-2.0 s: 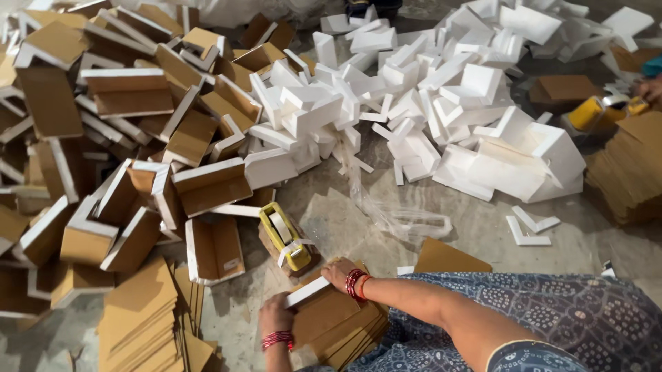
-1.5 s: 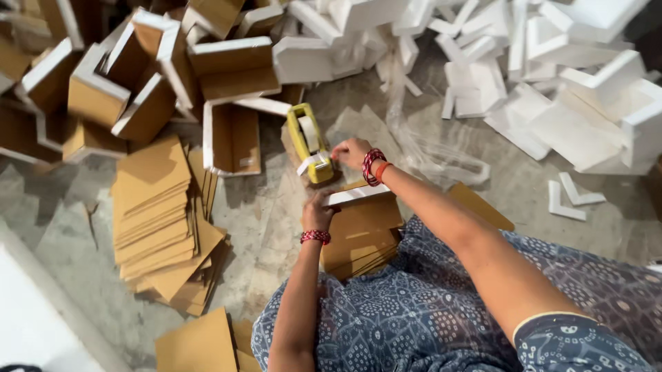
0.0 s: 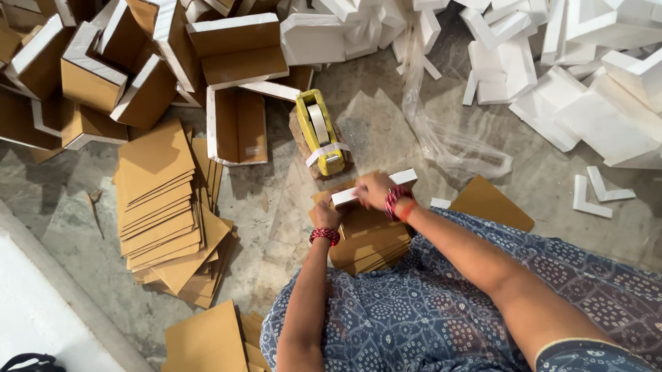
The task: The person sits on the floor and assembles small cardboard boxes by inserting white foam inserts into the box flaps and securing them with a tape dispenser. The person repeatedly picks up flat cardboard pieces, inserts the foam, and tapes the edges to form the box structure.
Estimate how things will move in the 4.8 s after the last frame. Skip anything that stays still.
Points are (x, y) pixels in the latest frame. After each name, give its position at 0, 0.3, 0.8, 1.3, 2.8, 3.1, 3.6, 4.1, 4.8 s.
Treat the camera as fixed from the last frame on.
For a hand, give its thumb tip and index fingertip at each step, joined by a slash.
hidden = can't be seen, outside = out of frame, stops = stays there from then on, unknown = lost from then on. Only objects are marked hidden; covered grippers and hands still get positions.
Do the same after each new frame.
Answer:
cardboard-covered foam corner piece: (372, 202) (376, 200) (374, 211) (368, 202) (327, 227) (334, 224) (332, 221) (333, 222) (331, 216)
left hand: (345, 205)/(339, 193) (336, 203)/(335, 200) (350, 215)/(334, 199) (350, 203)/(341, 191) (331, 214)/(336, 196) (338, 211)/(341, 192) (336, 208)/(341, 192) (338, 214)/(340, 196) (338, 206)/(335, 191)
right hand: (356, 193)/(358, 196) (333, 167)/(334, 171) (349, 195)/(354, 192) (341, 198)/(334, 182) (325, 156)/(332, 157) (339, 167)/(345, 168) (358, 213)/(361, 211) (363, 173)/(361, 179) (340, 194)/(348, 192)

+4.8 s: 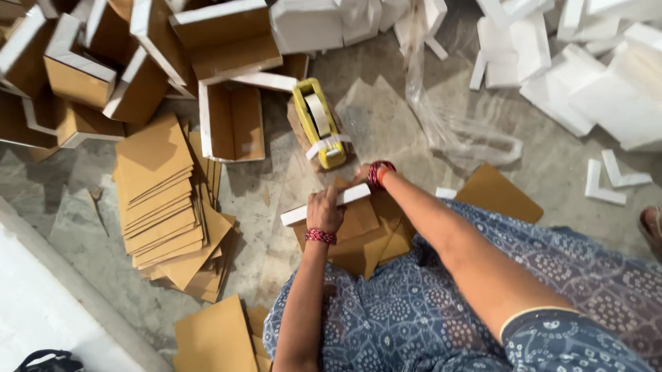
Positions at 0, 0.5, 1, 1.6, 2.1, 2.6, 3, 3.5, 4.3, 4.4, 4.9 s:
cardboard-covered foam corner piece: (337, 215) (334, 216) (377, 204) (380, 207) (376, 208) (386, 201) (388, 205) (383, 203) (385, 200) (386, 202) (389, 209)
left hand: (344, 206)/(341, 191) (340, 207)/(336, 191) (347, 204)/(341, 190) (353, 204)/(345, 189) (353, 206)/(345, 187) (353, 198)/(347, 182) (357, 206)/(353, 189) (354, 207)/(346, 195) (357, 207)/(342, 197) (356, 206)/(338, 193) (369, 213)/(356, 202)
right hand: (346, 191)/(354, 189) (356, 188)/(352, 178) (439, 359)/(415, 331) outside (343, 148)/(350, 146) (356, 190)/(356, 191) (362, 214)/(360, 217) (363, 212)/(370, 214) (347, 180)/(353, 183) (353, 185)/(360, 186) (378, 203)/(375, 188)

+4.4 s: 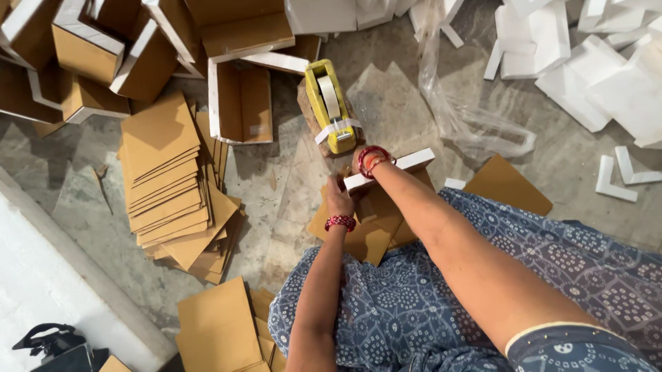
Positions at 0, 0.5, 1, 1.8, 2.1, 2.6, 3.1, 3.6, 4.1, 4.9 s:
cardboard-covered foam corner piece: (389, 183) (391, 190) (210, 36) hidden hidden hidden hidden hidden hidden hidden
white L-shaped foam insert: (321, 14) (321, 14) (305, 12) (287, 9) (378, 23) (434, 214) (410, 277) (392, 215) (357, 229) (368, 211)
brown cardboard sheet: hidden (365, 219) (365, 219) (365, 219) (365, 219) (361, 218) (354, 220) (342, 185) (346, 188) (347, 188)
left hand: (358, 187)/(341, 175) (372, 194)/(359, 183) (310, 199)/(291, 182) (318, 201)/(277, 181) (319, 198)/(279, 176) (336, 202)/(318, 181) (340, 213)/(324, 177) (313, 186)/(304, 178) (316, 200)/(314, 186) (336, 222)/(336, 201)
right hand: (355, 167)/(362, 168) (380, 184)/(378, 169) (356, 131)/(340, 114) (307, 16)/outside (403, 39)/(417, 18) (460, 205)/(441, 184) (433, 246)/(413, 237) (421, 191)/(407, 181) (374, 198)/(356, 188) (389, 179)/(381, 142)

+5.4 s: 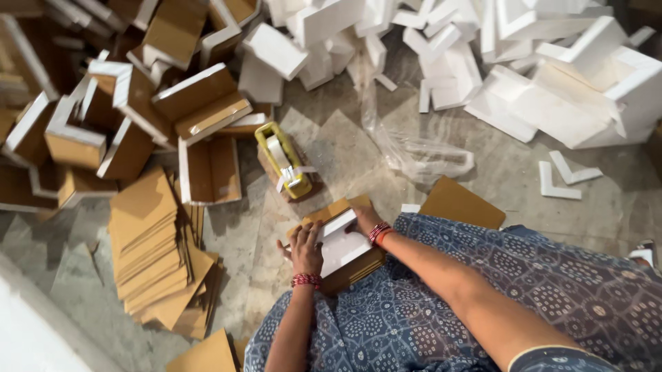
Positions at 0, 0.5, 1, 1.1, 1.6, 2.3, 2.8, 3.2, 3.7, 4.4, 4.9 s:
white L-shaped foam insert: (336, 242) (337, 248) (337, 249) (341, 246) (337, 226) (334, 227) (331, 227) (332, 225) (325, 229) (305, 222) (311, 216)
brown cardboard sheet: (323, 220) (332, 223) (329, 225) (331, 222) (324, 214) (321, 220) (318, 216) (316, 217) (313, 219) (301, 213) (301, 207)
brown cardboard sheet: (460, 205) (453, 210) (462, 200) (438, 180) (343, 259) (346, 246) (340, 247) (344, 242) (332, 250) (320, 237) (320, 232)
left hand: (316, 247)/(315, 223) (317, 250)/(320, 227) (319, 252)/(320, 228) (322, 249)/(320, 225) (329, 234)/(328, 215) (321, 236)/(324, 215) (316, 234)/(318, 214) (323, 233)/(325, 210) (314, 249)/(290, 224) (320, 223)/(313, 204) (318, 220)/(314, 205)
right hand: (345, 229)/(343, 201) (444, 206)/(447, 192) (469, 195)/(473, 180) (451, 180)/(453, 164) (346, 236)/(346, 234) (354, 207)/(357, 189) (356, 237)/(361, 204) (355, 212)/(340, 202) (346, 226)/(337, 207) (329, 217)/(324, 203) (305, 164)/(313, 164)

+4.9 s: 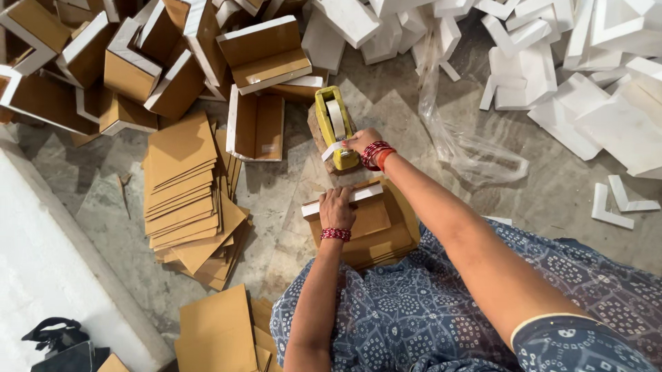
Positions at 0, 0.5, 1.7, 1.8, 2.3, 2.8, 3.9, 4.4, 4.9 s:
white L-shaped foam insert: (345, 199) (344, 205) (343, 214) (345, 211) (339, 213) (354, 188) (386, 182) stops
brown cardboard sheet: (344, 189) (344, 193) (340, 201) (344, 196) (342, 200) (353, 175) (378, 173) (363, 176) (381, 175)
brown cardboard sheet: (360, 217) (356, 222) (357, 230) (360, 227) (357, 228) (364, 208) (396, 198) (378, 203) (381, 203)
left hand: (352, 204)/(351, 188) (348, 204)/(350, 188) (351, 213)/(353, 197) (351, 214)/(353, 199) (349, 215)/(351, 200) (340, 199)/(334, 183) (355, 198)/(353, 179) (349, 194)/(342, 182) (353, 195)/(346, 185)
right hand: (342, 145)/(349, 146) (377, 211)/(378, 209) (361, 191)/(365, 192) (370, 192)/(374, 193) (363, 194)/(361, 187) (367, 181)/(361, 158) (365, 203)/(361, 202) (363, 180)/(365, 179) (345, 167)/(347, 168)

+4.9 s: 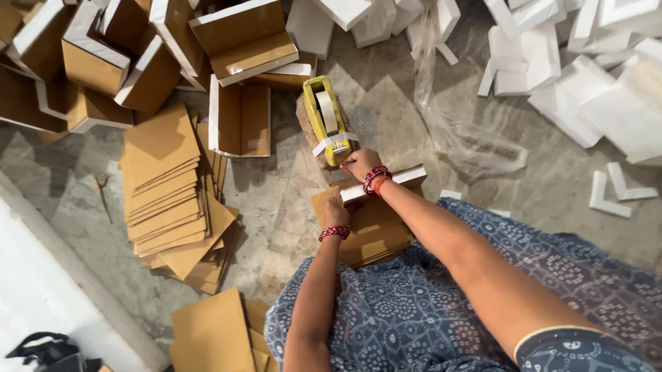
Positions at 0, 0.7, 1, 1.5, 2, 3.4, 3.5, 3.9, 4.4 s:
white L-shaped foam insert: (383, 185) (382, 184) (380, 188) (321, 208) (327, 202) (332, 214) (335, 213) (326, 200) (346, 191)
brown cardboard sheet: (379, 178) (374, 179) (362, 194) (340, 222) (344, 218) (350, 230) (354, 227) (344, 216) (352, 215)
left hand: (349, 199)/(342, 188) (358, 202)/(347, 192) (351, 199)/(336, 182) (336, 199)/(336, 181) (342, 198)/(343, 182) (351, 209)/(346, 194) (351, 210)/(345, 197) (346, 203)/(339, 188) (315, 201)/(314, 191)
right hand: (341, 169)/(343, 170) (355, 190)/(352, 174) (369, 197)/(375, 182) (366, 187)/(373, 181) (341, 154)/(346, 153) (358, 188)/(360, 187) (363, 191)/(365, 189) (358, 174)/(356, 168) (381, 179)/(374, 174)

